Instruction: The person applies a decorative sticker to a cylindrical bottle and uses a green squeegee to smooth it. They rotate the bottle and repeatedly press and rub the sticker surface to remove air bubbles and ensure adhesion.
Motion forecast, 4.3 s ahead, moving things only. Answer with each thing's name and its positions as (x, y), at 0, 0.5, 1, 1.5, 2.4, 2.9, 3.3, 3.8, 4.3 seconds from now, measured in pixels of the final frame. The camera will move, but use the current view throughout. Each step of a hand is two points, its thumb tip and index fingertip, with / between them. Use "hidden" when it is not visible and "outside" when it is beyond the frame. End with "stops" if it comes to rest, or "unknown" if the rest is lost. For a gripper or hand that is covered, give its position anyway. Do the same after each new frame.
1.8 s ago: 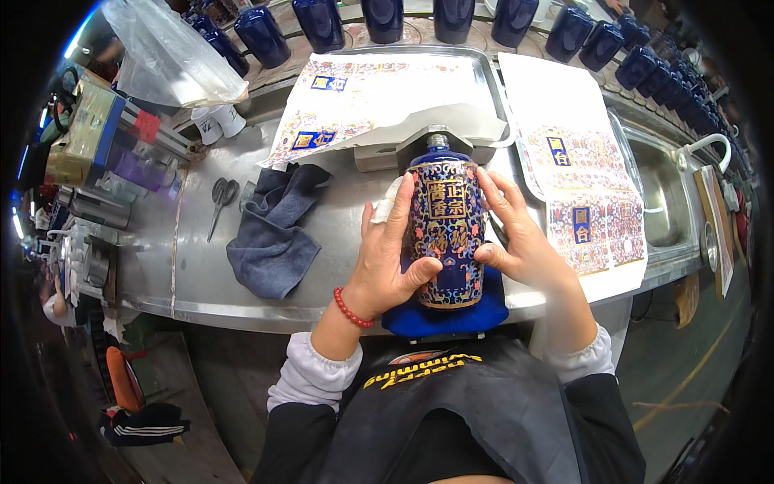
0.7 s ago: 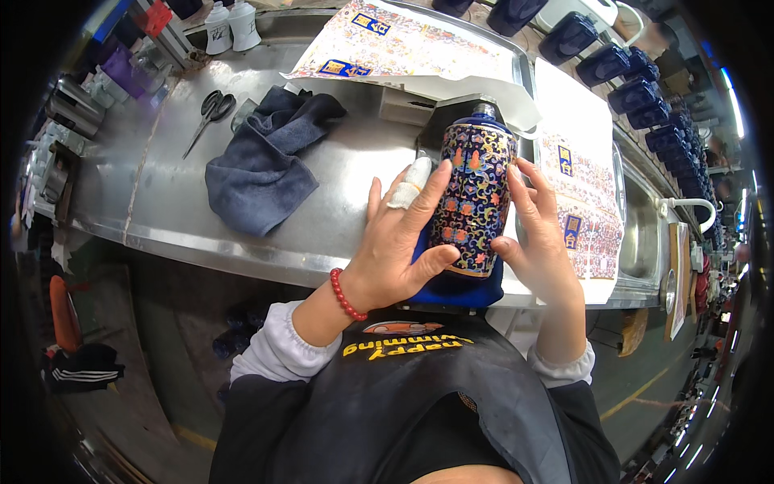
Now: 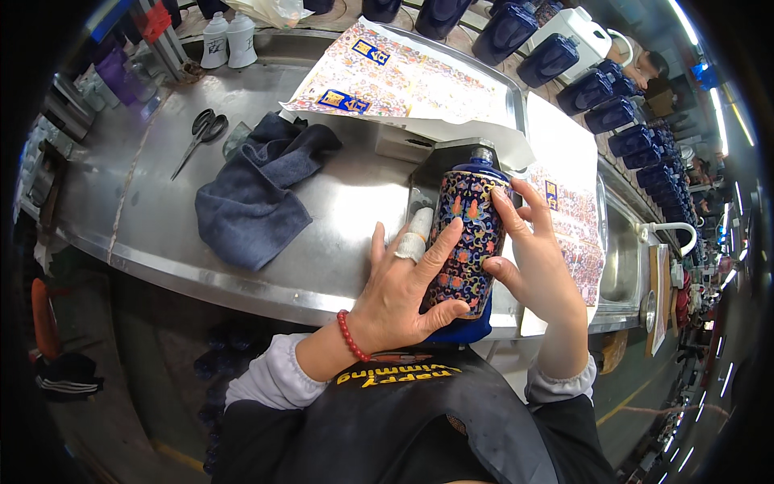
green squeegee: (543, 271) (543, 271) (543, 271) (543, 271) (543, 271) (543, 271) (543, 271) (543, 271) (520, 303)
left hand: (469, 314)/(457, 222) (470, 313)/(456, 220) (465, 314)/(431, 212) (462, 313)/(426, 213) (444, 303)/(425, 225) (440, 297)/(422, 223) (432, 303)/(418, 235) (433, 287)/(427, 227) (445, 271)/(431, 214)
right hand: (481, 264)/(492, 194) (480, 254)/(487, 187) (483, 256)/(490, 190) (477, 264)/(489, 190) (468, 296)/(483, 218) (464, 295)/(480, 214) (465, 299)/(484, 218) (525, 270)/(543, 206) (533, 279)/(539, 245)

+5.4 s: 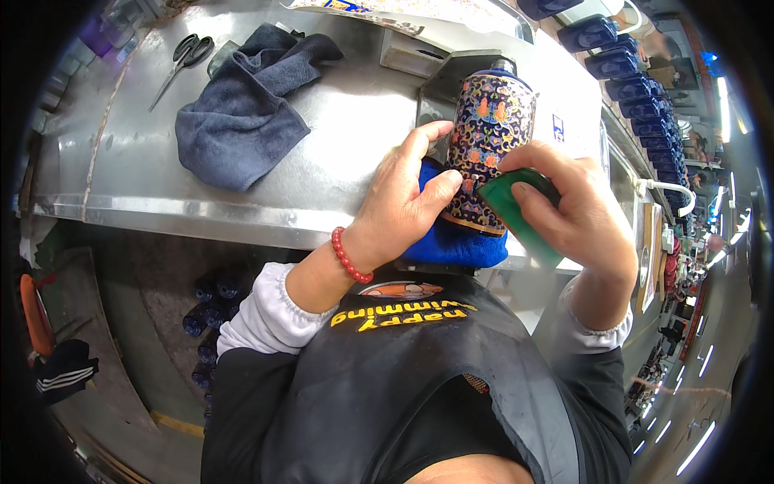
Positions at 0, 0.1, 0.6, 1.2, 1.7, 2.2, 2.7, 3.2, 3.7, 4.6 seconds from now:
green squeegee: (520, 213) (516, 215) (516, 217) (552, 207) (541, 212) hidden hidden hidden hidden hidden
left hand: (453, 177)/(447, 126) (453, 176)/(446, 127) (445, 183)/(441, 133) (483, 287)/(478, 182) (482, 269)/(469, 168) (455, 279)/(446, 195) (459, 278)/(450, 196) (459, 277)/(449, 195) (471, 242)/(452, 151) (508, 163)/(479, 77)
right hand: (525, 189)/(510, 169) (522, 192)/(505, 172) (523, 193)/(507, 173) (554, 191)/(554, 159) (542, 199)/(543, 167) (514, 242)/(492, 209) unknown

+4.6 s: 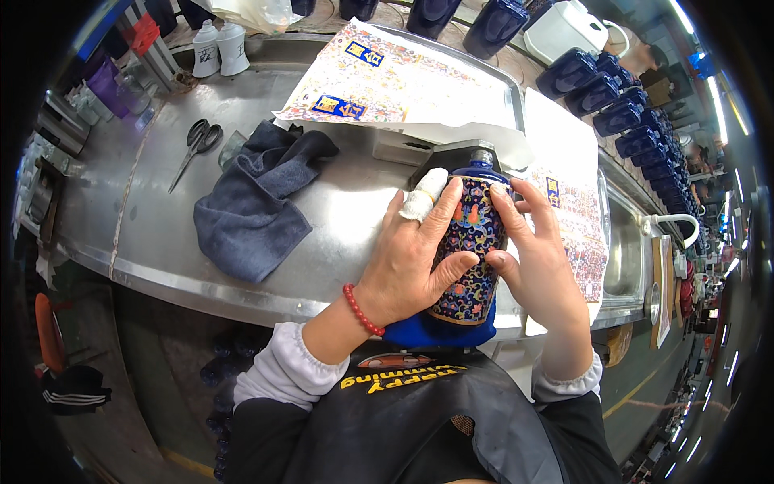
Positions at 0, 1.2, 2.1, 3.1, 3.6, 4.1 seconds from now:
left hand: (482, 265)/(456, 178) (496, 288)/(471, 168) (477, 244)/(452, 148) (499, 295)/(495, 189) (452, 329)/(453, 225) unknown
right hand: (483, 257)/(491, 194) (484, 255)/(491, 194) (492, 251)/(511, 183) (504, 241)/(521, 182) (509, 244)/(519, 196) (475, 312)/(496, 220)

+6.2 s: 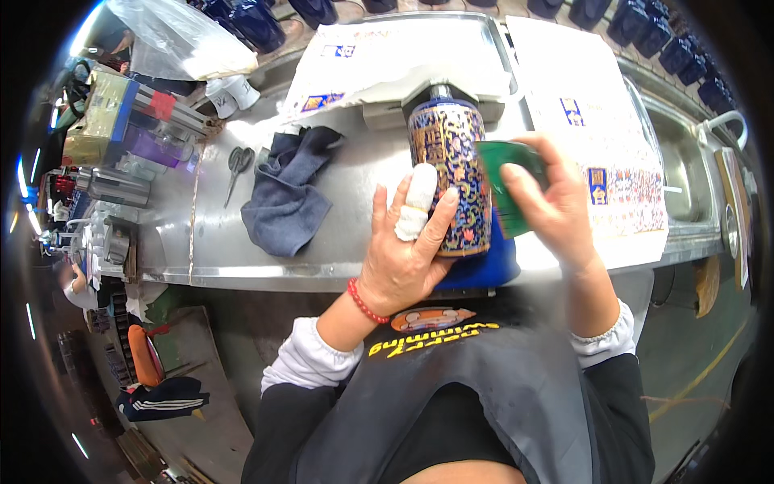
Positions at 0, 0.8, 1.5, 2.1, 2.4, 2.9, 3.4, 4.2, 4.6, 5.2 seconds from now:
green squeegee: (510, 184) hidden hidden (492, 259) (524, 251) (517, 239) (507, 222) hidden hidden hidden
left hand: (449, 252)/(451, 188) (444, 248)/(460, 210) (451, 252)/(475, 232) (445, 256)/(460, 231) (450, 256)/(471, 246) (454, 272)/(467, 239) (485, 292)/(448, 189) (493, 250)/(440, 139) (493, 230)/(426, 118) (496, 208)/(431, 104)
right hand: (510, 169)/(510, 152) (491, 258)/(483, 216) (496, 252)/(491, 212) (506, 269)/(507, 256) (517, 254)/(525, 241) (511, 242)/(517, 229) (512, 201)/(504, 185) unknown

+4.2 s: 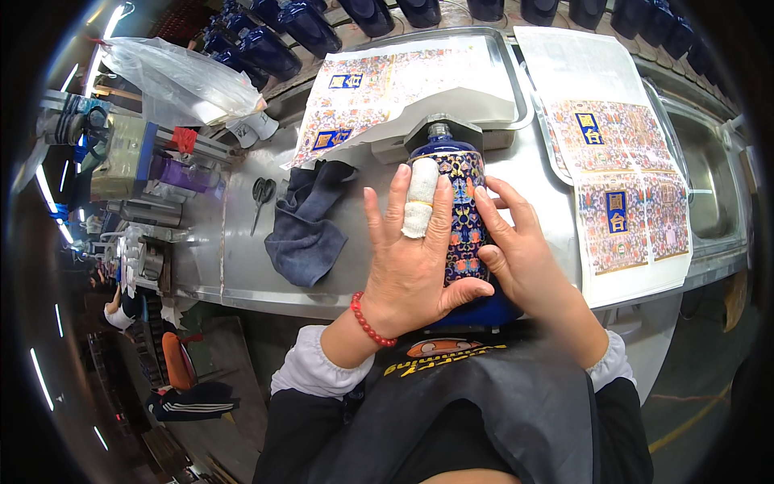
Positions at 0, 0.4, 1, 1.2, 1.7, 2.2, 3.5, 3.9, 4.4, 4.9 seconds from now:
left hand: (492, 295)/(438, 181) (491, 276)/(423, 160) (494, 253)/(428, 145) (500, 255)/(439, 147) (486, 251)/(430, 150) (487, 248)/(438, 149) (491, 283)/(431, 164) (482, 290)/(429, 176) (498, 297)/(461, 188) (493, 311)/(449, 193)

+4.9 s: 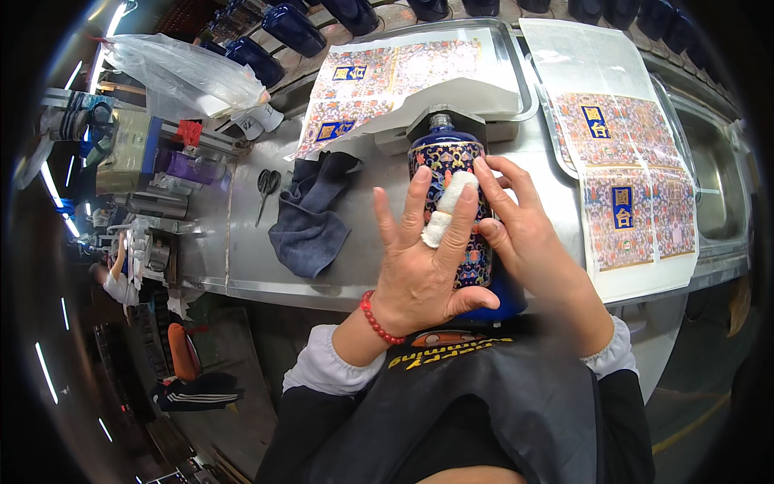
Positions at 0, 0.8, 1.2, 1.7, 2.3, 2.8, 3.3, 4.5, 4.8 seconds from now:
green squeegee: hidden hidden (505, 224) hidden hidden (528, 225) (509, 234) (511, 223) (502, 223)
right hand: (476, 225)/(476, 163) (476, 257)/(473, 193) unknown

